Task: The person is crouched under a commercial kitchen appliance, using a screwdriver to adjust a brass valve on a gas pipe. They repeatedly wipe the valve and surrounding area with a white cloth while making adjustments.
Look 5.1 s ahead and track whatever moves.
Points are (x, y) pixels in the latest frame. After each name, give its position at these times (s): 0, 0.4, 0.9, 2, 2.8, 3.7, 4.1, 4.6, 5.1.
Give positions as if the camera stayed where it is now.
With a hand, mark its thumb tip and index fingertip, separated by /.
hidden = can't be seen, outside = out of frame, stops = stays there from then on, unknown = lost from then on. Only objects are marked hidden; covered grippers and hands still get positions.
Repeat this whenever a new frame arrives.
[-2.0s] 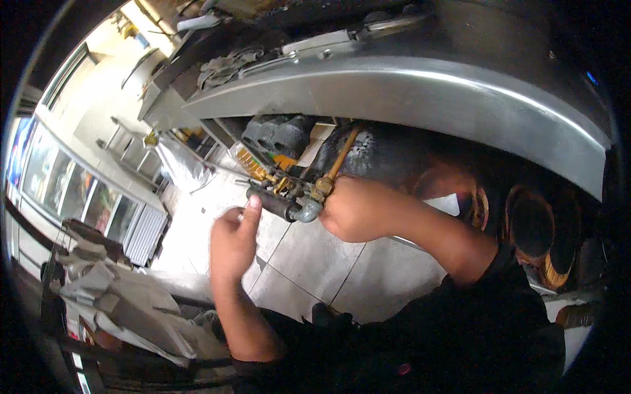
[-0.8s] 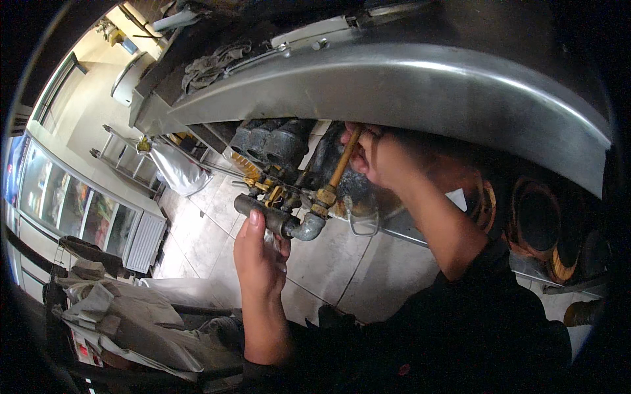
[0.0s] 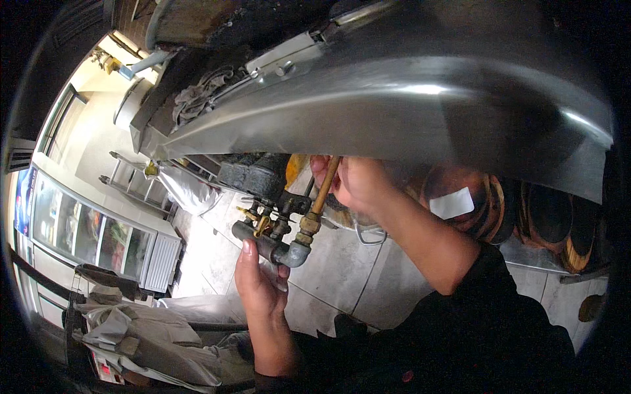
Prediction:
right hand: (332, 129)/(320, 145) (331, 131)/(323, 149) (331, 131)/(325, 150) (336, 128)/(319, 150) (313, 150)/(303, 162) (305, 187)/(291, 179) (305, 188)/(296, 180) (300, 193)/(293, 187) (303, 186)/(298, 180)

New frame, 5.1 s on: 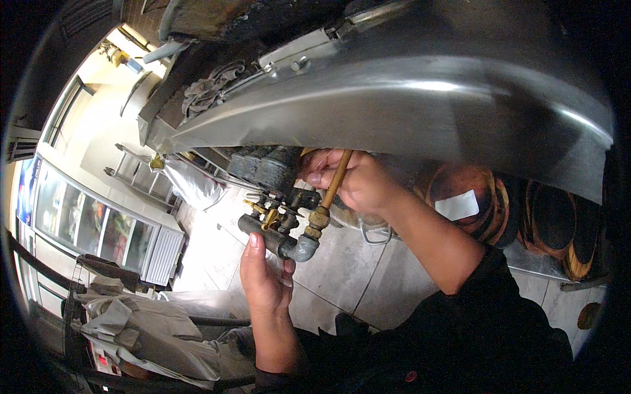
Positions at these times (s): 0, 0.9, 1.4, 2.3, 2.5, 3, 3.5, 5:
small crumpled white cloth: (282, 274) (282, 275) (283, 274) (237, 261) (259, 259) (289, 239) (285, 245) (244, 240)
left hand: (248, 235)/(264, 219) (245, 233)/(263, 220) (247, 233)/(265, 218) (232, 256)/(236, 243) (264, 268)/(255, 246) (303, 241)/(295, 226) (288, 236)/(297, 224) (233, 231)/(242, 222)
right hand: (312, 182)/(307, 176) (308, 187)/(302, 183) (322, 165)/(311, 160) (310, 219)/(296, 213) (314, 213)/(295, 209) (312, 232)/(298, 216) (319, 228)/(299, 215) (340, 156)/(330, 154)

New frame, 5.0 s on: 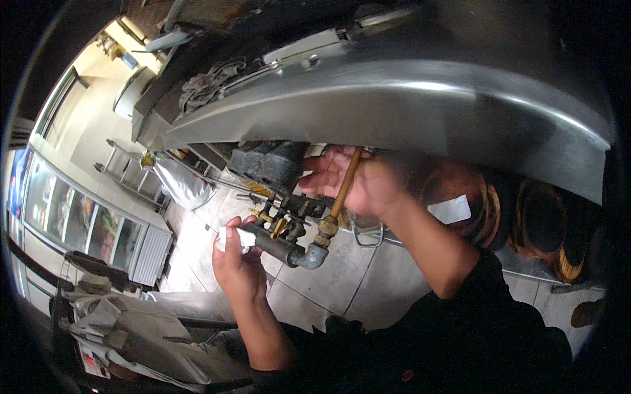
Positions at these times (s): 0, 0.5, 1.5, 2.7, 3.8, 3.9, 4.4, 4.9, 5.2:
right hand: (337, 154)/(328, 152) (336, 164)/(323, 166) (339, 150)/(327, 154) (312, 194)/(302, 190) (307, 190)/(307, 188) (306, 193)/(305, 191) (307, 193)/(303, 191) (314, 185)/(308, 184) (319, 179)/(313, 180)

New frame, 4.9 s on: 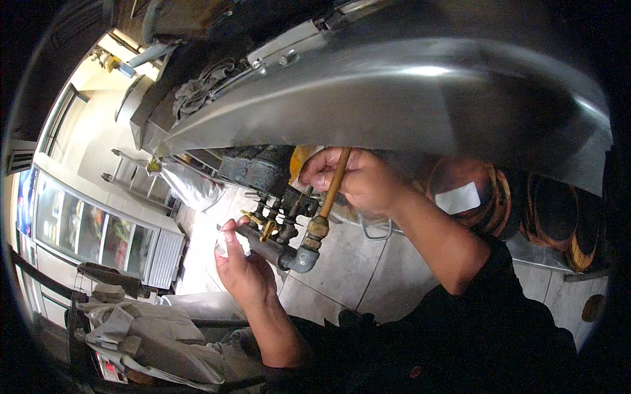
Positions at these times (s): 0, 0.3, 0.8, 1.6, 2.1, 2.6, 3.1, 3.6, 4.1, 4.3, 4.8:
small crumpled white cloth: (235, 244) (236, 243) (236, 245) (248, 249) (294, 238) (291, 242) (280, 244) (232, 257) (241, 241) (237, 240) (239, 248)
left hand: (226, 233)/(233, 221) (226, 231)/(233, 221) (227, 232)/(235, 221) (242, 235)/(252, 232) (297, 245)/(289, 223) (291, 242)/(288, 226) (275, 245)/(278, 240) (222, 248)/(226, 245) (232, 228)/(239, 223) (225, 230)/(232, 223) (225, 237)/(229, 228)
right hand: (313, 183)/(307, 182) (318, 176)/(312, 177) (349, 152)/(343, 147) (322, 234)/(312, 223) (310, 229)/(301, 217) (302, 235)/(296, 219) (309, 228)/(306, 215) (321, 217)/(320, 209) (333, 188)/(327, 175) (357, 142)/(340, 139) (340, 151)/(341, 161)

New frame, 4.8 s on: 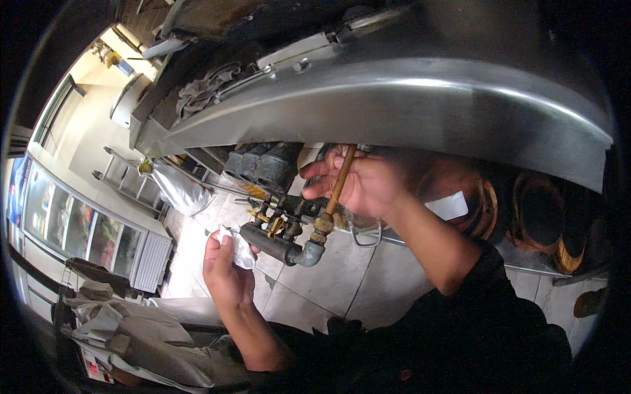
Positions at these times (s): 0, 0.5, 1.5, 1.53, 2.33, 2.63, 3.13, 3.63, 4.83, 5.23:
right hand: (340, 158)/(341, 166) (340, 162)/(330, 166) (341, 150)/(325, 154) (342, 150)/(325, 154) (342, 149)/(325, 152) (342, 149)/(326, 150) (340, 149)/(325, 149) (339, 152)/(326, 151) (312, 188)/(306, 186) (308, 191)/(303, 187)

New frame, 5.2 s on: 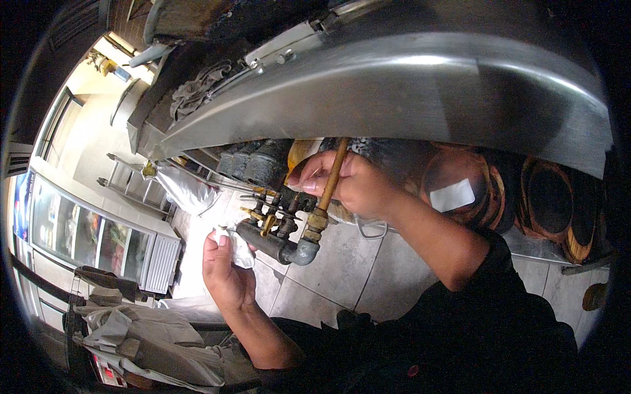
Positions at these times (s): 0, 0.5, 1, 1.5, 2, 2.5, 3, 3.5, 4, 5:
small crumpled white cloth: (238, 247) (238, 247) (239, 247) (238, 248) (239, 245) (240, 245) (243, 244) (255, 255) (286, 246) (247, 210)
left hand: (220, 237)/(224, 228) (224, 236)/(226, 226) (224, 235)/(223, 224) (223, 235)/(222, 223) (223, 235)/(225, 224) (224, 233)/(225, 224) (229, 234)/(230, 220) (247, 243)/(254, 243) (295, 247)/(289, 248) (250, 222)/(249, 197)
right hand: (307, 188)/(302, 184) (302, 191)/(299, 190) (302, 186)/(300, 187) (304, 186)/(302, 186) (313, 174)/(308, 173) (328, 158)/(321, 158) (310, 221)/(301, 216) (296, 240)/(291, 222) (298, 237)/(295, 221) (302, 236)/(289, 212)

